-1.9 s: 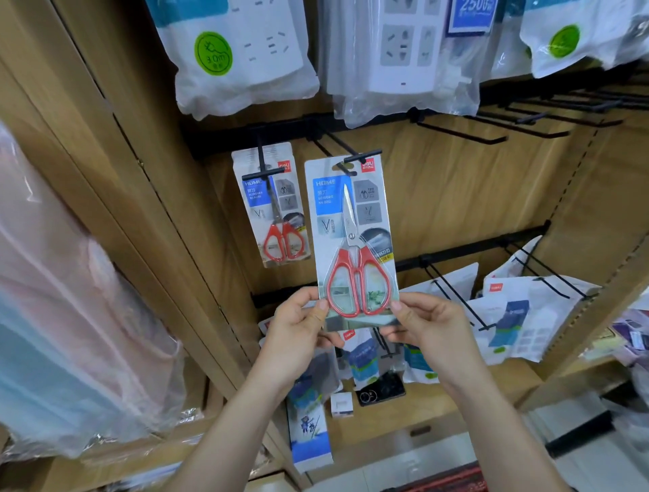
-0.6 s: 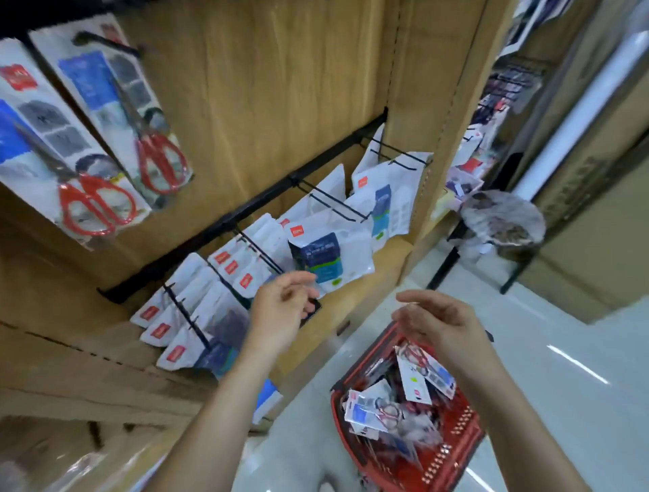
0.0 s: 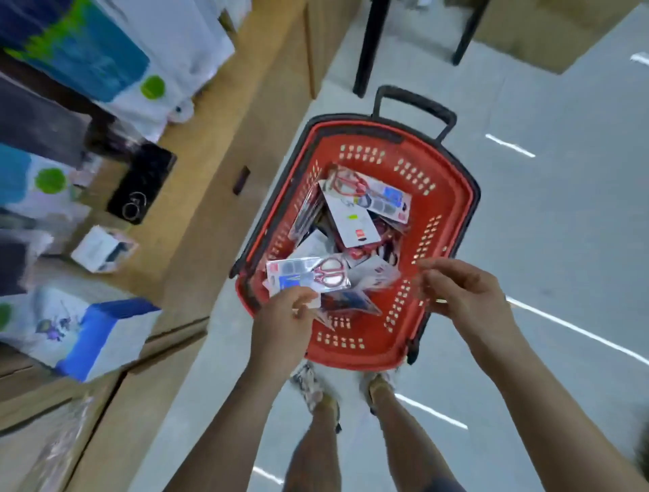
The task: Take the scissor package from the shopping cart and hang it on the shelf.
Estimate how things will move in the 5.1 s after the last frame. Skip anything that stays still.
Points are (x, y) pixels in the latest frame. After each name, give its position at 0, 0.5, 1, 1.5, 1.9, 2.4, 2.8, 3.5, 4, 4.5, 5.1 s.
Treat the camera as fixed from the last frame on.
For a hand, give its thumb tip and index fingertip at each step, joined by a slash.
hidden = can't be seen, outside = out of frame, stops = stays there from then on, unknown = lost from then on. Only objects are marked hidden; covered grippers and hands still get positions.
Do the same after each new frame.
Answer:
red-handled scissors package: (308, 276) (319, 280) (307, 284) (302, 236) hidden hidden hidden hidden hidden hidden hidden
red-handled scissors package: hidden hidden (338, 279) (338, 243) hidden hidden hidden hidden hidden hidden hidden
white-backed scissors package with yellow sticker: hidden (312, 306) (341, 299) (316, 297) (316, 297) (316, 297) (316, 297) hidden hidden hidden hidden
left hand: (306, 307)/(320, 293) (298, 280)/(299, 262) (301, 289)/(305, 286) (283, 273)/(302, 248) (327, 208)/(345, 218) unknown
right hand: (430, 274)/(417, 268) (367, 288)/(364, 278) (338, 303)/(344, 278) (368, 274)/(357, 267) (408, 107)/(443, 180) unknown

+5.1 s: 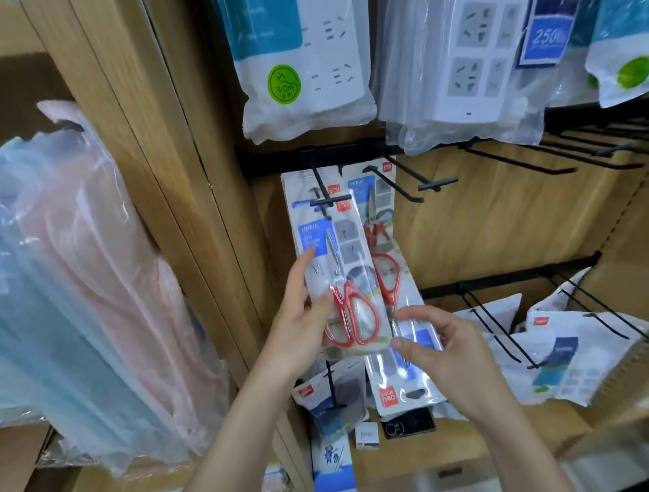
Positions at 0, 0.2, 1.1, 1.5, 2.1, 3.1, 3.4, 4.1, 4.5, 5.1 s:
red-handled scissors package: (401, 330) (415, 316) (376, 306) (370, 314) (350, 295) (350, 308) (347, 299) (331, 256) (318, 231) (327, 246)
red-handled scissors package: (340, 274) (339, 265) (314, 185) (314, 185) (314, 185) (314, 185) (314, 185) (314, 185) hidden hidden
left hand: (331, 287)/(323, 246) (336, 321)/(319, 262) (337, 324)/(337, 325) (340, 337)/(345, 324) (317, 304)/(325, 296) (328, 210)/(325, 211) (324, 208)/(321, 203) (308, 267)/(321, 273) (304, 245)/(302, 257) (392, 444)/(411, 442)
right hand: (391, 339)/(392, 318) (413, 333)/(405, 297) (444, 278)/(461, 235) (403, 348)/(390, 345) (392, 312)/(364, 335) (392, 321)/(371, 357) (385, 317)/(363, 346) (373, 322)/(365, 304) (431, 356)/(416, 348) outside

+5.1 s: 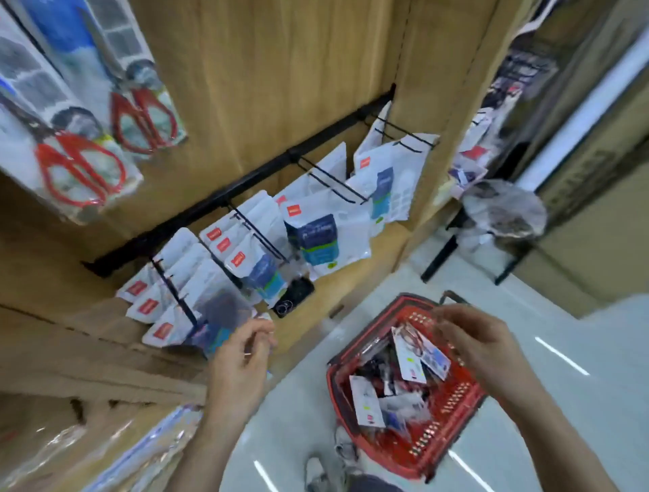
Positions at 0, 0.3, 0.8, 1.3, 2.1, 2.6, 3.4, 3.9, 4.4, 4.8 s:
red-handled scissors package: (408, 357) (408, 357) (408, 357) (419, 362) (457, 407) (459, 377) (441, 352) (450, 324) (495, 280) (494, 249)
red-handled scissors package: hidden hidden hidden hidden hidden (405, 381) (412, 380) (406, 347) (445, 330) (351, 346)
red-handled scissors package: hidden hidden hidden hidden hidden (417, 366) (419, 332) (429, 339) (462, 281) (393, 312)
left hand: (262, 336)/(279, 324) (355, 387)/(377, 384) (415, 384)/(424, 382) (414, 374)/(418, 368) (413, 431)/(421, 417) (398, 359)/(401, 358) (406, 359)/(405, 355) (398, 333)/(396, 331) (429, 320)/(424, 308) (332, 340)/(318, 327)
right hand: (437, 328)/(428, 324) (518, 397)/(505, 389) (475, 411)/(469, 405) (445, 402)/(446, 387) (455, 414)/(475, 397) (437, 395)/(445, 383) (424, 365)/(421, 364) (438, 339)/(432, 343) (465, 303)/(466, 310) (482, 272)/(489, 241)

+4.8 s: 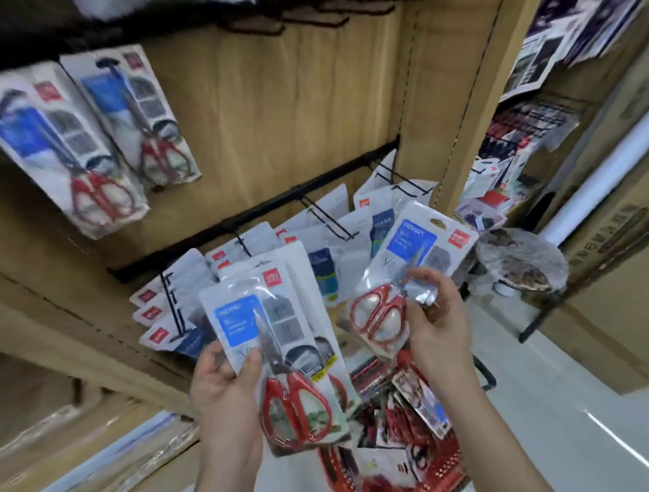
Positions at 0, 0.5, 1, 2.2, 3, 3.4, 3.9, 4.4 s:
red-handled scissors package: (406, 279) (188, 271) (112, 211) (86, 198) (58, 160) stops
red-handled scissors package: (274, 355) (100, 403) (47, 379) (48, 392) (91, 327) (73, 330) (134, 323) (195, 243)
red-handled scissors package: (319, 330) hidden hidden hidden (153, 310) (151, 306) (194, 264) (142, 113)
red-handled scissors package: hidden hidden hidden hidden (137, 240) (171, 231) (203, 209) (310, 178)
left hand: (258, 347)/(245, 334) (98, 395)/(61, 374) (46, 338)/outside (49, 348)/(4, 272) (57, 303)/(25, 275) (31, 302)/(49, 296) (109, 282)/(122, 264) (171, 213)/(162, 177)
right hand: (407, 301)/(404, 271) (179, 270)/(173, 263) (81, 193)/(84, 188) (59, 281)/(50, 183) (154, 328)/(141, 330) (175, 300)/(162, 292) (199, 271)/(193, 262) (330, 176)/(308, 174)

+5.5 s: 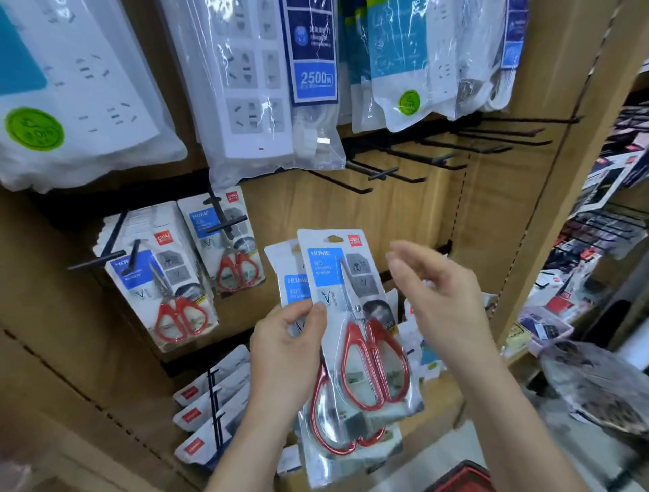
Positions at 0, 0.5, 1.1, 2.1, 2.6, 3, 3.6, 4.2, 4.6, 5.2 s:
red-handled scissors package: (330, 406) (333, 371) (321, 365) (325, 372) (314, 355) (337, 370) (323, 381) (298, 385) (296, 376) (299, 388)
red-handled scissors package: (284, 254) (280, 236) (259, 228) (271, 232) (282, 243) (390, 366) (373, 375) (345, 364) (346, 360) (351, 371)
red-handled scissors package: (360, 325) (371, 295) (346, 284) (353, 281) (363, 272) (355, 265) (343, 265) (359, 268) (356, 260) (283, 218)
left hand: (322, 301)/(335, 299) (323, 286)/(339, 290) (304, 274)/(318, 276) (315, 275)/(320, 272) (307, 303)/(311, 297) (338, 297)/(337, 296) (322, 313)/(328, 310) (274, 326)/(247, 285) (273, 318)/(279, 296) (279, 328)/(282, 303)
right hand: (390, 262)/(385, 240) (351, 174)/(368, 145) (353, 162)/(357, 156) (355, 250)/(353, 236) (374, 233)/(372, 221) (373, 248)/(363, 249) (372, 310)/(358, 304) (400, 299)/(390, 301) (387, 289)/(383, 290) (352, 279)/(346, 279)

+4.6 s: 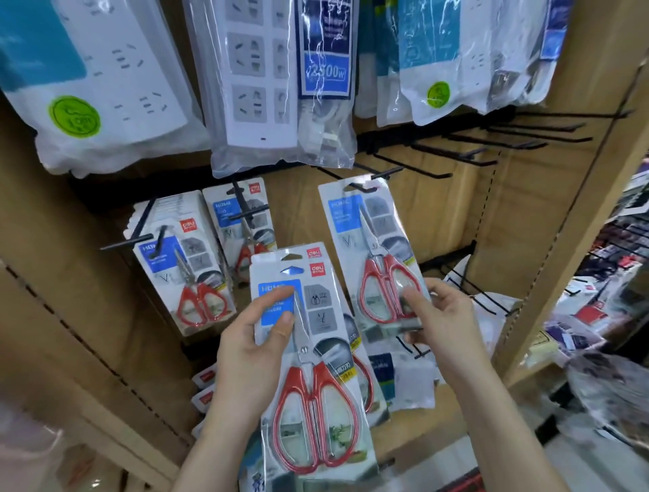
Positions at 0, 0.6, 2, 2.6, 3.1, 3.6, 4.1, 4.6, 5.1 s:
red-handled scissors package: (309, 367) (312, 378) (267, 385) (255, 404) (238, 427) (249, 413) (252, 398) (229, 387) (283, 329)
red-handled scissors package: (360, 355) (364, 366) (327, 303) (269, 272) (258, 272) (258, 272) (248, 255) (243, 246) (243, 246)
red-handled scissors package: (375, 254) (303, 209) stops
left hand: (290, 308)/(296, 287) (295, 318)/(299, 294) (250, 342)/(232, 297) (237, 351)/(219, 305) (235, 365)/(229, 311) (244, 342)/(233, 295) (247, 335)/(243, 294) (204, 329)/(173, 293) (237, 326)/(260, 310)
right hand: (406, 286)/(401, 287) (370, 275)/(364, 275) (357, 289)/(340, 295) (313, 289)/(297, 296) (307, 300)/(289, 317) (309, 316)/(290, 322) (303, 293)/(282, 309) (306, 280)/(314, 259) (318, 344)/(295, 352)

